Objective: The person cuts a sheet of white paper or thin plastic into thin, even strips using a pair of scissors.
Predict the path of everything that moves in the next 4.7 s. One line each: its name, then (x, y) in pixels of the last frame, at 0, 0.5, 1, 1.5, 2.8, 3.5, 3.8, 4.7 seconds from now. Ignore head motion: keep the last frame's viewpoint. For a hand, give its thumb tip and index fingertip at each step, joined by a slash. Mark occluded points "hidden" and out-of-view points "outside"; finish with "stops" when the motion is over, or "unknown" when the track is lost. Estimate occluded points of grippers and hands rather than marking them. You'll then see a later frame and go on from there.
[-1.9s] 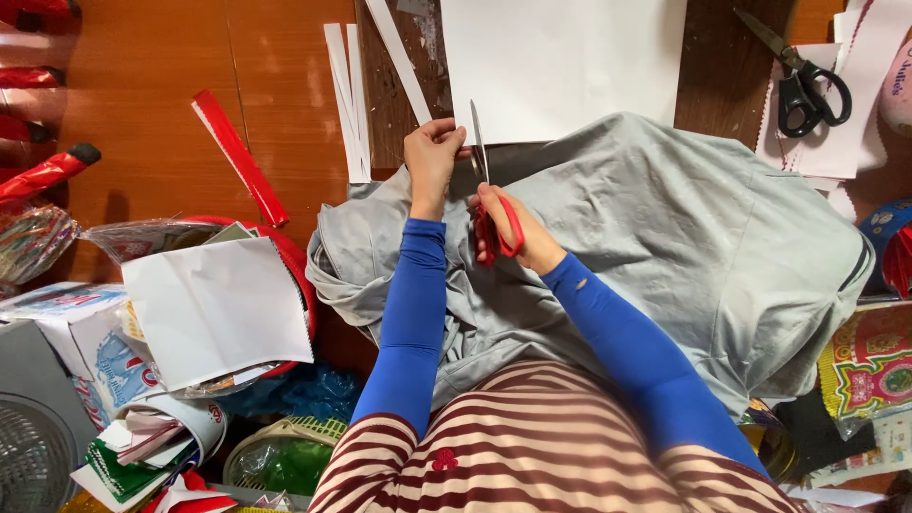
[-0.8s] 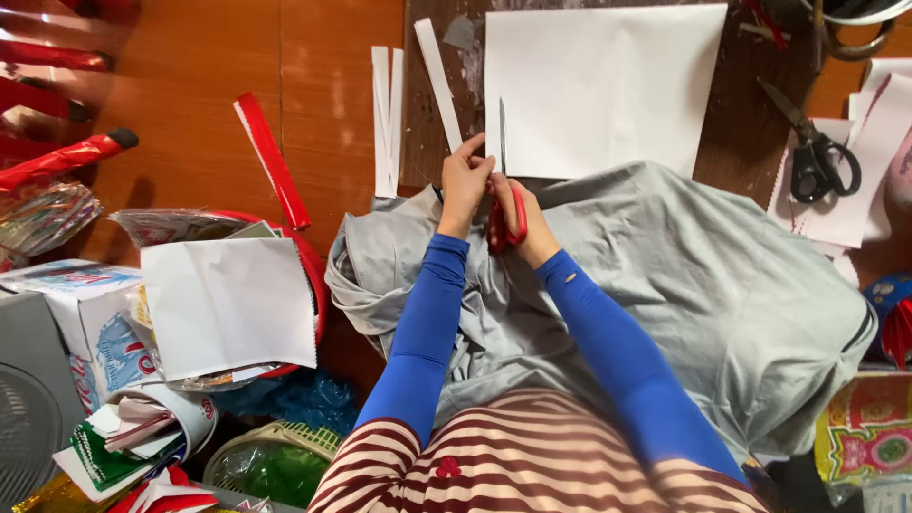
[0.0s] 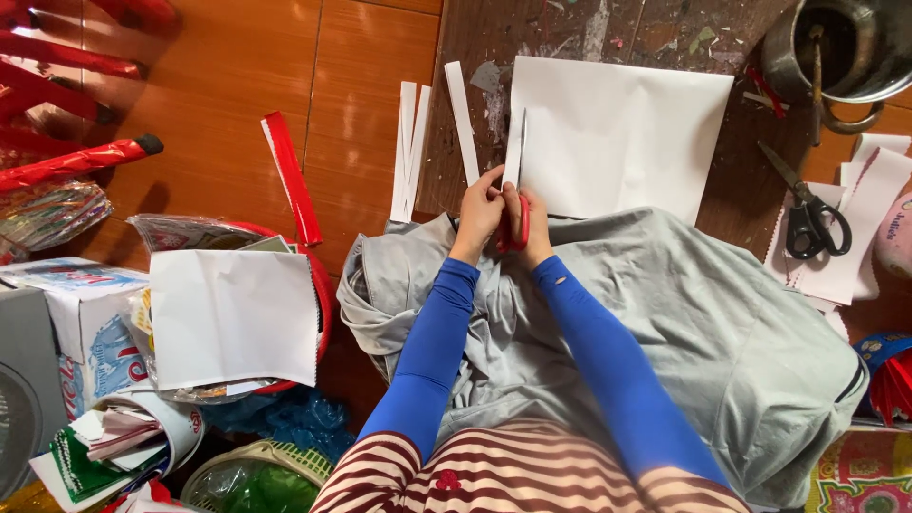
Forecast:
red-handled scissors: (519, 195) (521, 175) (514, 154) (511, 132) (707, 160) stops
large white paper sheet: (616, 140) (613, 136) (605, 134) (607, 124) (582, 77) (623, 96) (604, 42) outside
white paper strip: hidden hidden hidden (501, 104) (449, 62) stops
left hand: (501, 193)/(504, 167) (503, 194)/(504, 166) (500, 191)/(497, 165) (494, 181)/(489, 155) (497, 122)/(483, 121) (540, 132)/(532, 110) (501, 121)/(505, 92) (605, 219)/(622, 207)
right hand: (509, 184)/(502, 202) (516, 166)/(500, 179) (506, 146)/(503, 167) (494, 121)/(500, 149) (647, 159)/(658, 147) (628, 168)/(640, 163) (653, 147)/(699, 119) outside

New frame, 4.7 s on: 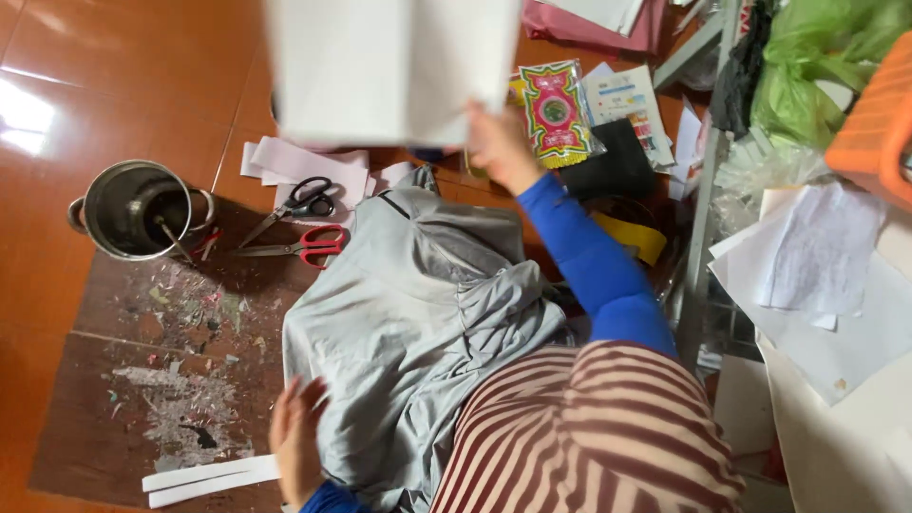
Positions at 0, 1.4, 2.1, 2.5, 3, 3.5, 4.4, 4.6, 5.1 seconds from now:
red-handled scissors: (302, 248) (302, 248) (302, 248) (321, 271) (319, 266) (273, 270) (388, 448) (381, 466) (364, 450)
large white paper sheet: (392, 64) (550, 210) stops
white paper strip: (214, 486) (214, 486) (256, 506) (247, 512) outside outside outside outside (318, 487)
left hand: (299, 402)/(300, 378) outside/(217, 502) outside outside outside outside outside outside (313, 507)/(334, 498)
right hand: (470, 108)/(462, 107) (289, 346)/(275, 345) (312, 341)/(303, 334) (324, 308)/(313, 293) (328, 296)/(298, 289) (280, 307)/(244, 302) (388, 505)/(378, 493) outside (348, 484)/(359, 502)

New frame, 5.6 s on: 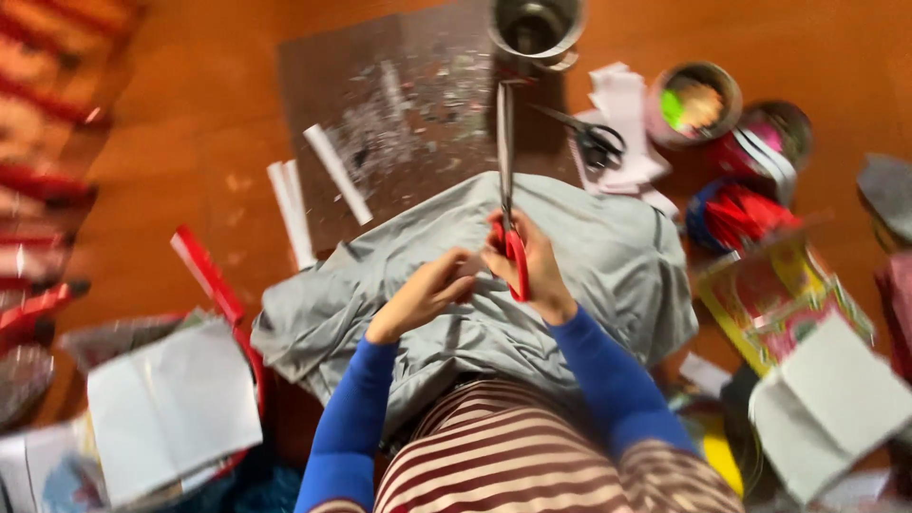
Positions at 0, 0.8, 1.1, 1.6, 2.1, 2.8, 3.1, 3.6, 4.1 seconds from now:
red-handled scissors: (509, 221) (472, 292) (466, 287) (454, 274) (453, 282) (453, 288) (448, 291) (451, 288) (459, 285)
white paper strip: (484, 266) (355, 136) (345, 137) (379, 160) (359, 156) (374, 195) (387, 220) (405, 233) (418, 234)
left hand: (472, 277)/(475, 280) (364, 174)/(380, 171) (366, 164)/(381, 159) (385, 175)/(408, 167) (365, 170)/(390, 167) (359, 184)/(383, 182) (351, 183)/(375, 182) (362, 188)/(388, 189) (387, 197)/(391, 196)
right hand: (487, 249)/(495, 217) (457, 314)/(453, 289) (449, 308)/(448, 284) (441, 290)/(446, 273) (444, 297)/(449, 285) (439, 297)/(446, 294) (434, 305)/(432, 287) (434, 294)/(439, 284) (443, 292)/(448, 282)

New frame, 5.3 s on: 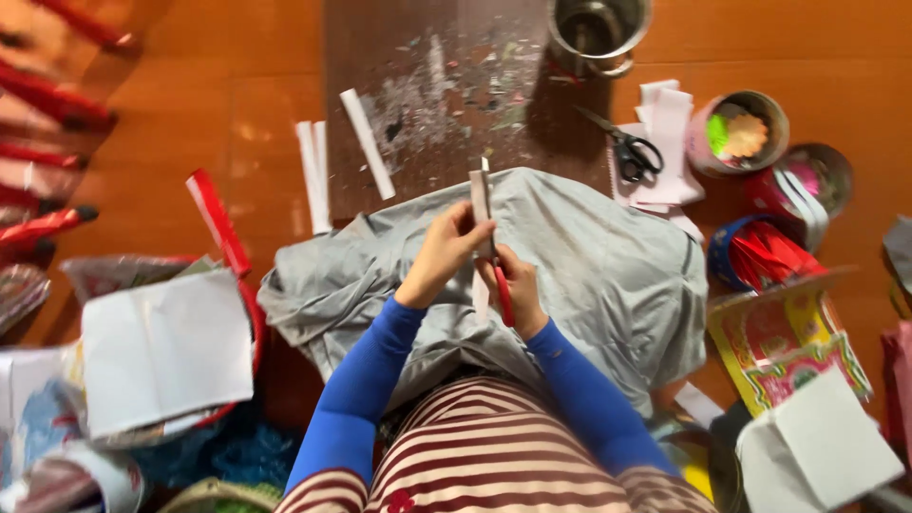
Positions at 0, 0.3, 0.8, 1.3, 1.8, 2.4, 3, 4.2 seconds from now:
red-handled scissors: (496, 262) (540, 236) (496, 260) (490, 259) (486, 254) (481, 257) (485, 258) (485, 276)
white paper strip: (480, 235) (516, 190) (485, 141) (448, 119) (440, 114) (437, 123) (443, 128) (442, 182)
left hand: (489, 220)/(486, 221) (499, 228)/(502, 239) (466, 161)/(481, 181) (438, 121)/(453, 130) (438, 122)/(459, 131) (439, 132)/(460, 144) (435, 138)/(457, 154) (422, 151)/(443, 162)
right hand: (480, 259)/(483, 258) (521, 236)/(519, 236) (486, 279)/(484, 264) (480, 282)/(479, 266) (472, 272)/(475, 255) (462, 266)/(471, 251) (464, 269)/(477, 254) (462, 283)/(478, 265)

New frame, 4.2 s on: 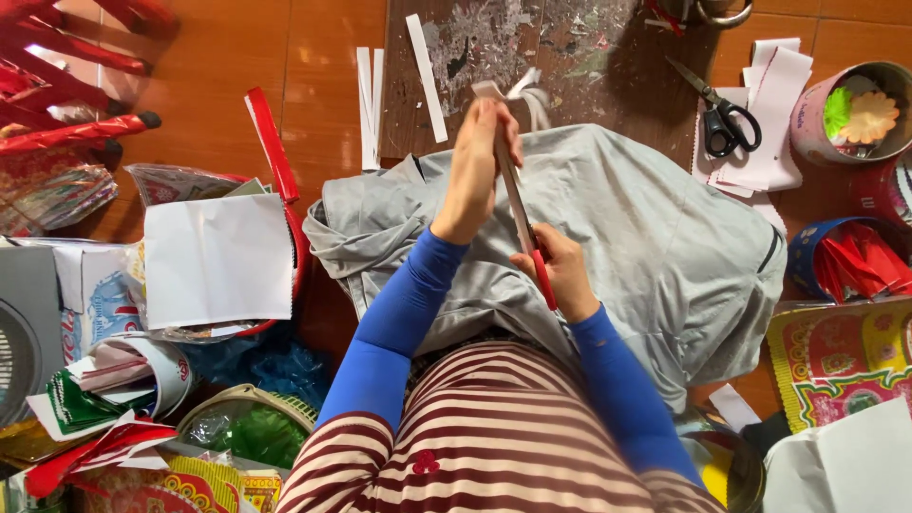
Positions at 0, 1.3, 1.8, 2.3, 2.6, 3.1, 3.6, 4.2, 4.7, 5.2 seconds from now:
red-handled scissors: (534, 249) (539, 238) (539, 238) (547, 240) (635, 223) (616, 216) (724, 221) (741, 218) (732, 207) (720, 206)
white paper strip: (504, 143) (529, 187) (533, 189) (535, 188) (538, 131) (629, 143) (599, 222) (343, 42) (353, 98) hidden
left hand: (487, 105)/(508, 120) (516, 144)/(518, 145) (519, 151)/(522, 157) (514, 153)/(519, 157) (452, 119)/(460, 120) (578, 232)/(576, 233) (532, 226)/(542, 220) (333, 66)/(345, 54) (343, 120)/(344, 116) (365, 153)/(353, 134)
right hand: (509, 254)/(528, 236) (514, 242)/(531, 227) (515, 237)/(530, 234) (530, 246)/(547, 222) (617, 226)/(619, 219) (585, 228)/(596, 211) (690, 226)/(701, 213) (723, 223)/(719, 206) (716, 215)/(712, 200) (704, 215)/(702, 199)

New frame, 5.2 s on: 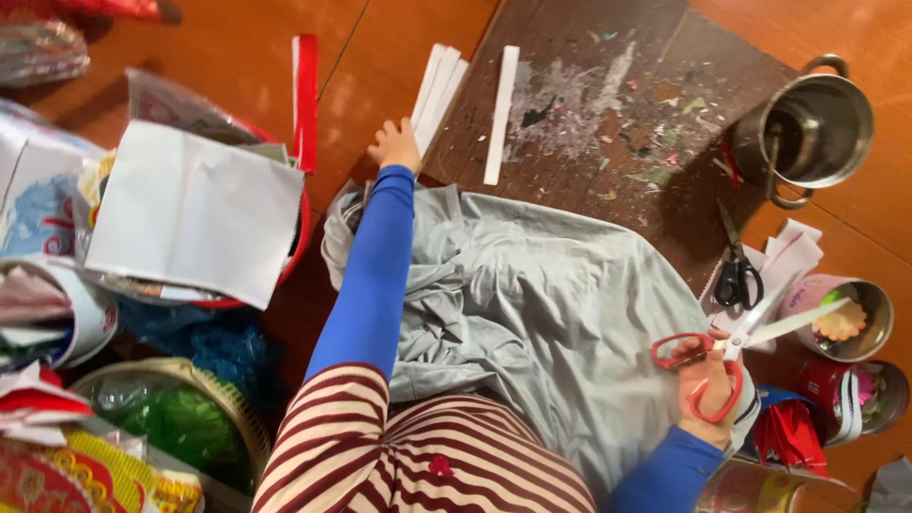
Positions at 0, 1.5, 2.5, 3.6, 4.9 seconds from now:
red-handled scissors: (731, 346) (746, 369) (741, 361) (747, 372) (724, 366)
white paper strip: (502, 115) (502, 115) (507, 126) (496, 157) (554, 245)
bunch of white paper strips: (435, 103) (414, 108) (409, 121) stops
left hand: (411, 145)/(406, 122) (410, 139)/(397, 120) (521, 116)/(525, 81) (522, 102)/(525, 84) (596, 217)/(593, 213)
right hand: (716, 349)/(715, 332) (727, 371)/(725, 353) (722, 364)/(718, 344) (732, 375)/(723, 355) (706, 367)/(705, 345)

